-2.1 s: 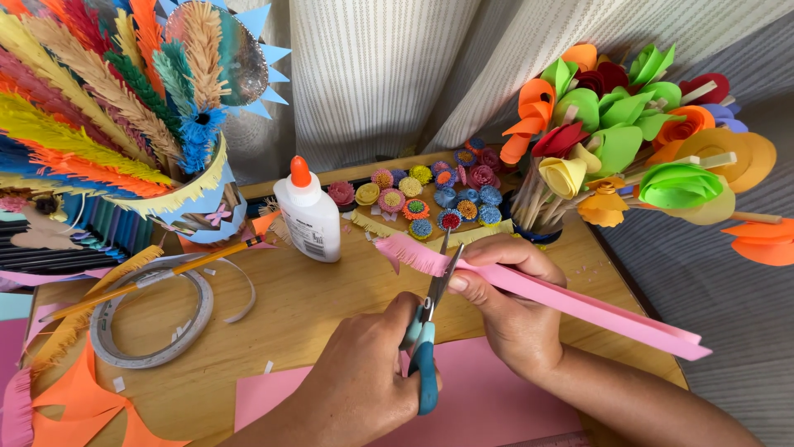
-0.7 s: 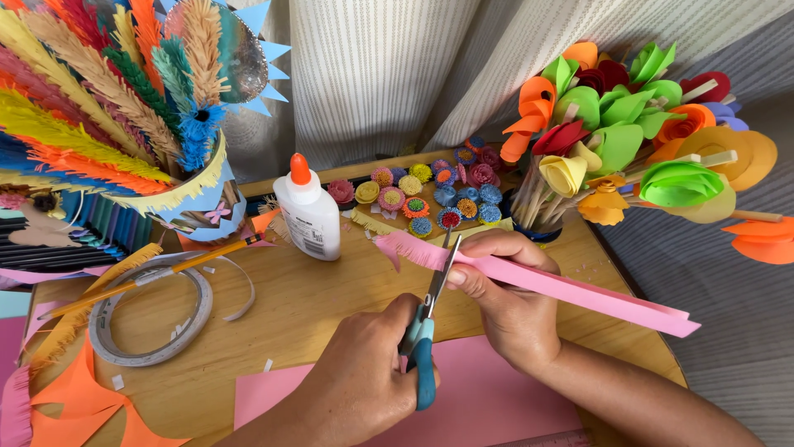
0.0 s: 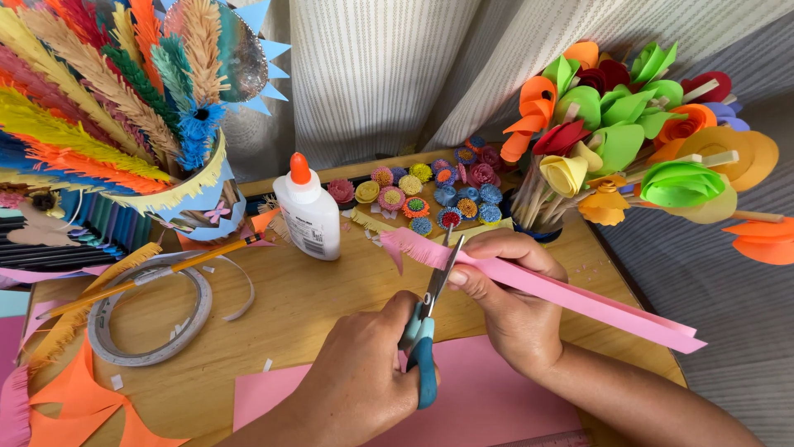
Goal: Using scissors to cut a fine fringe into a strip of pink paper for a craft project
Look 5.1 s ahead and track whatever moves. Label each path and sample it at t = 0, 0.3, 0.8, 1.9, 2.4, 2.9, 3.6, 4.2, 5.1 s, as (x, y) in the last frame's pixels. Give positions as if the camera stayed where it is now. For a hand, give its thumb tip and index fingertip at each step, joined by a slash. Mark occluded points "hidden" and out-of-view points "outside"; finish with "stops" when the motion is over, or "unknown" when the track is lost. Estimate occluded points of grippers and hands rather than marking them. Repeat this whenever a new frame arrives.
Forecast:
teal-handled scissors: (423, 317) (422, 315) (422, 315) (399, 343) (393, 333) (420, 329) (422, 325) stops
folded pink paper strip: (533, 283) (531, 280) (532, 281) (535, 250) (539, 260) (549, 271) (523, 277) stops
left hand: (418, 366)/(417, 340) (419, 361)/(418, 340) (416, 359)/(415, 338) (372, 362)/(364, 341) (365, 358)/(363, 332) (404, 379)/(402, 343) (402, 376)/(396, 347) stops
right hand: (453, 275)/(472, 257) (452, 273)/(469, 256) (455, 273)/(472, 256) (487, 246)/(495, 234) (485, 257)/(493, 245) (484, 259)/(495, 247) (465, 273)/(479, 263) (461, 274)/(473, 263) (458, 273)/(471, 261)

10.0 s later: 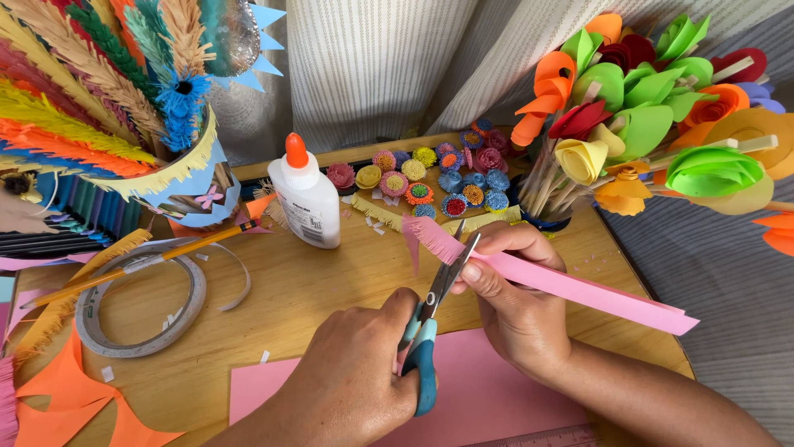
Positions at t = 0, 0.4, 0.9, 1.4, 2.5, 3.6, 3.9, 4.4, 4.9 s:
left hand: (403, 369)/(404, 344) (401, 364)/(407, 338) (409, 370)/(405, 349) (402, 369)/(406, 344) (412, 373)/(413, 345) (420, 365)/(416, 342) (414, 372)/(416, 342) (421, 372)/(413, 350) (421, 369)/(416, 344)

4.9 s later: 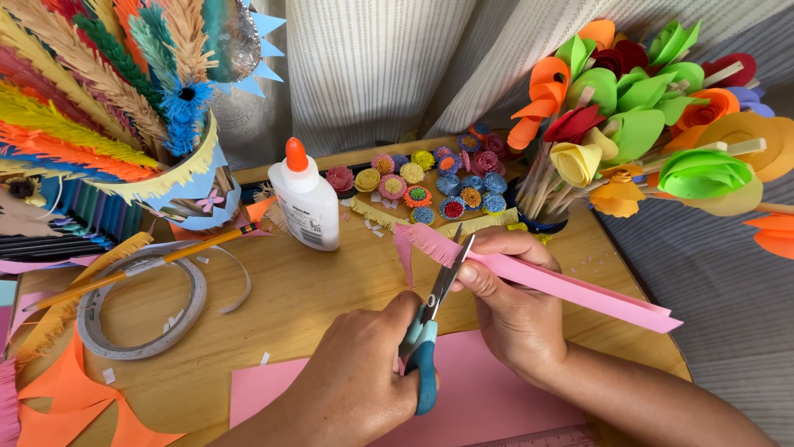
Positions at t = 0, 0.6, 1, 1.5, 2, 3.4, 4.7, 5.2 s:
left hand: (420, 370)/(414, 345) (408, 362)/(413, 336) (415, 365)/(416, 341) (406, 361)/(412, 334) (404, 361)/(409, 336) (410, 363)/(412, 337) (410, 360)/(411, 336) (419, 366)/(416, 346)

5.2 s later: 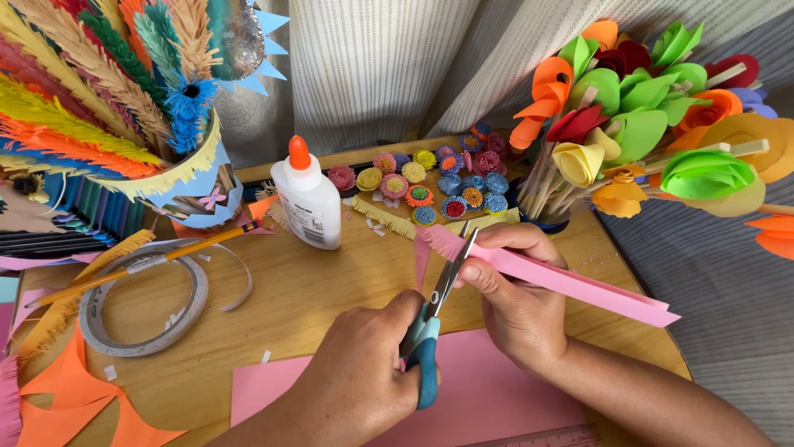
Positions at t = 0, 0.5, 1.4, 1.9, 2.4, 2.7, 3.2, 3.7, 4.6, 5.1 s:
folded pink paper strip: (530, 271) (529, 274) (523, 274) (523, 275) (498, 255) (492, 255) stops
left hand: (420, 365)/(417, 344) (416, 364)/(419, 339) (421, 370)/(416, 340) (401, 357)/(406, 334) (397, 356)/(405, 326) (399, 352)/(403, 327) (408, 358)/(411, 328) (413, 356)/(410, 329) (403, 352)/(407, 331) (401, 354)/(406, 331)
right hand: (466, 270)/(481, 245) (466, 276)/(481, 249) (467, 278)/(484, 252) (473, 270)/(478, 252) (469, 252)/(477, 249) stops

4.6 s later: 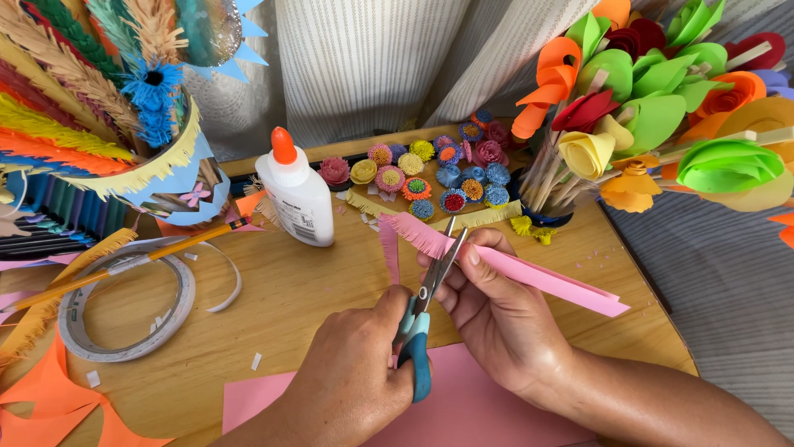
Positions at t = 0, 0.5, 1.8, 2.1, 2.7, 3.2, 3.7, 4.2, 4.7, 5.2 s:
folded pink paper strip: (490, 258) (489, 258) (525, 265) (517, 272) (513, 270) (518, 270) stops
left hand: (400, 356)/(404, 334) (398, 358)/(403, 334) (399, 364)/(408, 332) (407, 366)/(405, 340) (408, 363)/(406, 339) (399, 368)/(410, 334) (403, 366)/(405, 341) (398, 368)/(410, 333) (407, 370)/(405, 341) (409, 370)/(406, 343)
right hand: (466, 255)/(475, 255) (467, 256)/(476, 255) (473, 252)/(476, 252) (461, 267)/(472, 254) (456, 268)/(470, 261) (459, 265)/(474, 257) (460, 269)/(476, 261) stops

